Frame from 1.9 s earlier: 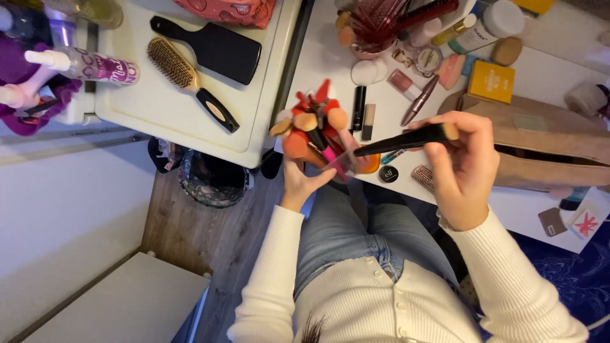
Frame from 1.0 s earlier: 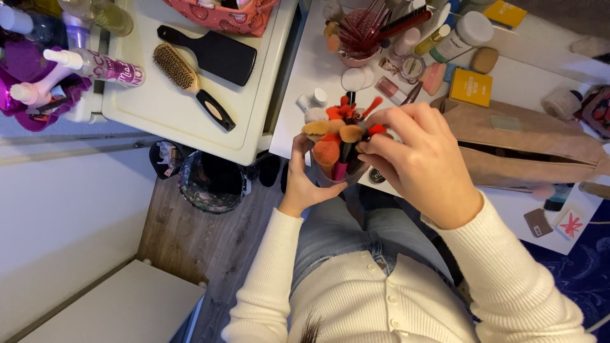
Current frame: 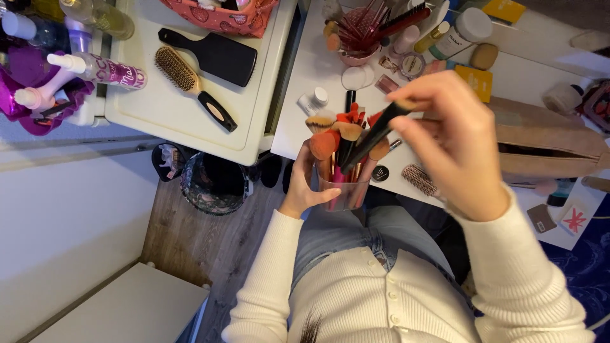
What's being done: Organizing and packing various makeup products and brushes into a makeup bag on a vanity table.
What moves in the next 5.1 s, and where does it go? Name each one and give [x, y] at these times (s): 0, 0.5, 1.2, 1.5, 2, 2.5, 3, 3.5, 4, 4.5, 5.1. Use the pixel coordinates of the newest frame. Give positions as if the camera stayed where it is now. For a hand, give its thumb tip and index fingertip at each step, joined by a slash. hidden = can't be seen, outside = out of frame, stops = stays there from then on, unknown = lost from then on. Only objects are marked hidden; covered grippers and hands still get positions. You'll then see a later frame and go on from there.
clear plastic holder with makeup brushes: [343, 171] [346, 167] [457, 211] [486, 231] [496, 239] [446, 216] [392, 194] [353, 185] [343, 180] [309, 165] [301, 94]
black-handled makeup brush: [376, 133] [353, 174] [427, 201] [454, 219] [468, 230] [434, 210] hidden hidden hidden hidden hidden
large fluffy brush with rose-gold handle: hidden hidden [523, 191] [523, 191] [526, 194] outside [488, 164] [380, 180] [359, 165] [304, 156] [313, 82]
pink mesh cup with brushes: [360, 40] [360, 40] [360, 40] [360, 40] [360, 40] [360, 40] [360, 40] [360, 40] [360, 40] [363, 43] [393, 49]
left hand: [340, 188]/[323, 139] [350, 192]/[323, 135] [427, 225]/[424, 160] [450, 250]/[453, 186] [467, 259]/[462, 191] [434, 238]/[415, 177] [394, 219]/[362, 165] [367, 212]/[333, 158] [354, 207]/[313, 153] [326, 189]/[290, 155] [325, 108]/[300, 88]
right hand: [393, 116]/[393, 98] [362, 169]/[360, 166] [550, 216]/[553, 217] [512, 193]/[511, 200] [513, 187]/[512, 190] [582, 198]/[576, 203] [462, 159]/[462, 167] [371, 180]/[377, 181] [383, 156]/[378, 151] [364, 56]/[385, 54] [382, 61]/[382, 59]

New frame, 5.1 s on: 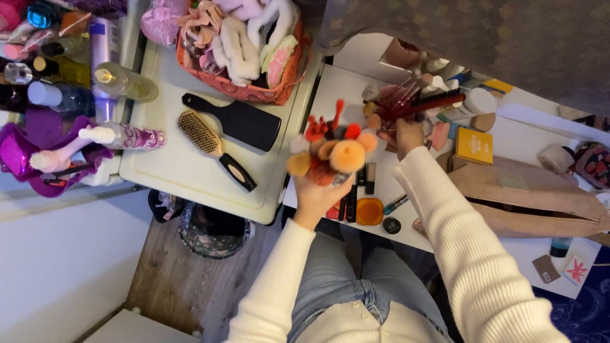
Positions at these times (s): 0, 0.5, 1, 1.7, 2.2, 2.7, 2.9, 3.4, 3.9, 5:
clear plastic holder with makeup brushes: [329, 164] [347, 115] [338, 107] [340, 115] [341, 109] [346, 89] [351, 77] [363, 74] stops
large fluffy brush with rose-gold handle: [346, 159] [368, 105] [354, 105] [333, 130] [331, 116] [332, 81] [335, 63] stops
pale pink hairbrush: [423, 229] [423, 229] [423, 229] [423, 229] [423, 229] [423, 229] [423, 229] [423, 229] [423, 229] [441, 241]
left hand: [349, 175]/[327, 158] [359, 137]/[336, 118] [344, 131]/[328, 99] [328, 99]/[328, 95] [317, 110]/[326, 117] [322, 92]/[330, 94] [324, 82]/[332, 82] [326, 143]/[332, 128] [378, 220]/[369, 224] [450, 253]/[452, 238]
right hand: [393, 123]/[392, 120] [401, 123]/[416, 122] [409, 120]/[418, 121] [408, 121]/[415, 122] [410, 120]/[412, 122] [417, 114]/[408, 122] [419, 117]/[409, 124] [407, 130]/[407, 121] [429, 241]/[434, 239] [497, 277]/[473, 270]

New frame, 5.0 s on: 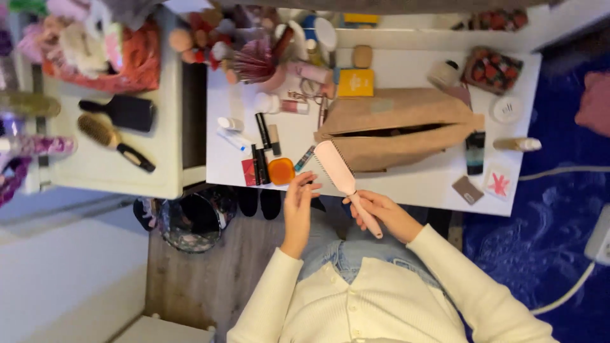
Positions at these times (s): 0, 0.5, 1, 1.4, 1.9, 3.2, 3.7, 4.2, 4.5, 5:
pale pink hairbrush: [346, 186] [254, 185] [109, 92] [61, 18] [77, 29] [79, 15] [79, 15] [79, 15] [79, 15] hidden
left hand: [307, 188]/[311, 174] [239, 183]/[247, 187] [126, 185]/[134, 171] [107, 165]/[117, 154] [21, 73]/[33, 73] [85, 109]/[88, 97] [231, 155]/[219, 167] [339, 176]/[350, 170] [357, 180]/[365, 174] [357, 184]/[367, 170]
right hand: [361, 202]/[346, 201] [275, 197]/[258, 212] [108, 103]/[122, 100] [74, 29]/[48, 11] [94, 49]/[102, 30] [208, 94]/[207, 88] [400, 182]/[404, 178] [494, 228]/[483, 226] [428, 190]/[429, 182] [448, 158]/[462, 151]

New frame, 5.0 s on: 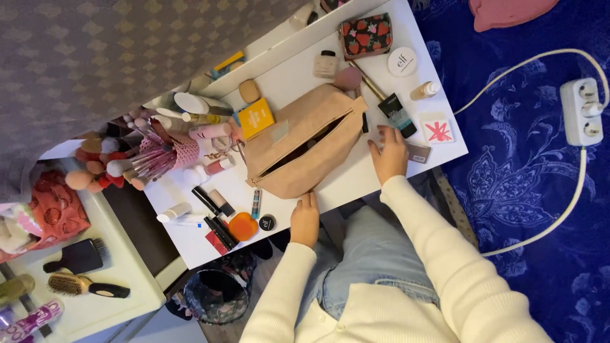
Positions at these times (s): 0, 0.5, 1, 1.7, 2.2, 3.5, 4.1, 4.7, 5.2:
small white scrap of tissue: hidden hidden [311, 213] [143, 336] outside hidden hidden hidden hidden
left hand: [309, 208]/[309, 191] [309, 212]/[310, 197] [315, 219]/[309, 208] outside/[143, 337] outside [188, 323]/[190, 319] [242, 272]/[245, 272] [252, 186]/[236, 175] [242, 178]/[237, 183]
right hand: [371, 142]/[379, 130] [362, 171]/[368, 166] [317, 216]/[318, 212] [173, 317]/[173, 313] [181, 328]/[180, 327] [169, 327]/[170, 327] [263, 251]/[262, 247] [325, 166]/[312, 151] [334, 170]/[327, 168]

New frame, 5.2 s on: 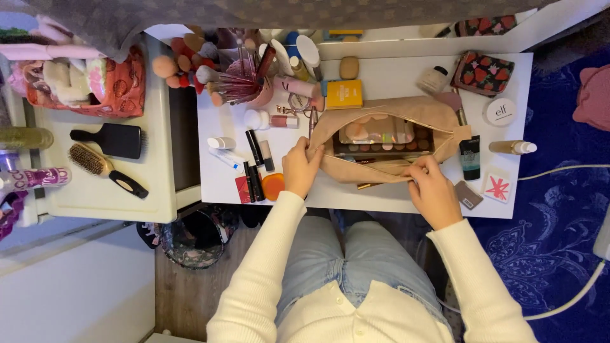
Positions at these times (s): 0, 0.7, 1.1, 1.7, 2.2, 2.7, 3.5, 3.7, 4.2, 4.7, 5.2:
tan zippered makeup bag: [386, 140] [384, 144] [384, 145] [381, 143] [381, 145] [380, 146] [385, 147] [384, 146] [381, 149] [376, 151] [377, 147]
shiny stack of makeup palettes: [381, 136] [380, 144] [378, 142] [376, 123] hidden hidden hidden hidden hidden hidden hidden
light blue cosmetic tube: hidden hidden hidden [349, 167] [349, 167] [346, 168] [387, 153] [382, 168] [375, 157] [375, 157] hidden
left hand: [322, 147]/[312, 149] [347, 174]/[351, 166] [356, 183]/[352, 186] [348, 180]/[348, 126] [344, 183]/[347, 131] [345, 185]/[337, 156] [341, 165]/[340, 146] [331, 173]/[334, 163] [327, 182]/[327, 173] [319, 195]/[321, 188] [310, 189]/[313, 178]
right hand: [413, 180]/[406, 176] [399, 164]/[392, 161] [400, 175]/[397, 175] [399, 160]/[391, 124] [391, 155]/[381, 146] [359, 165]/[355, 154] [401, 157]/[391, 148] [403, 171]/[398, 166] [382, 183]/[389, 181] [377, 175]/[370, 172] [306, 163]/[302, 162]

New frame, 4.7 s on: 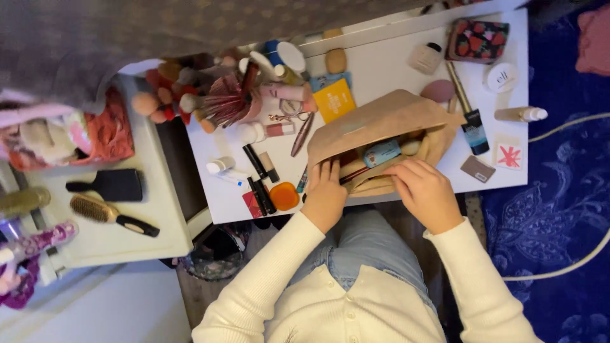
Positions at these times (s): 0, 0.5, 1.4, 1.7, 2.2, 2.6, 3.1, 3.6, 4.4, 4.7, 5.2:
white tube with blue label: [228, 177] [228, 177] [225, 175] [218, 177] [193, 208] [115, 269] [33, 292] [39, 283] [50, 272] stops
small white-capped bottle: [220, 166] [220, 166] [220, 166] [220, 166] [222, 171] [206, 182] [78, 245] [75, 252] stops
left hand: [336, 202]/[337, 194] [329, 202]/[330, 190] [239, 173]/[235, 182] [229, 181]/[222, 186] [200, 209]/[190, 209] [123, 263]/[111, 269] [42, 286]/[35, 292] [54, 277]/[36, 287] [224, 230]/[216, 228] [266, 210]/[251, 210] [269, 202]/[258, 202]
right hand: [395, 176]/[387, 174] [320, 178]/[316, 178] [265, 214]/[261, 212] [263, 210]/[258, 208] [217, 190]/[196, 180] [197, 200]/[177, 194] [60, 269]/[34, 265] [65, 273]/[24, 270] [268, 199]/[263, 196] [290, 211]/[285, 207] [294, 217]/[290, 213]

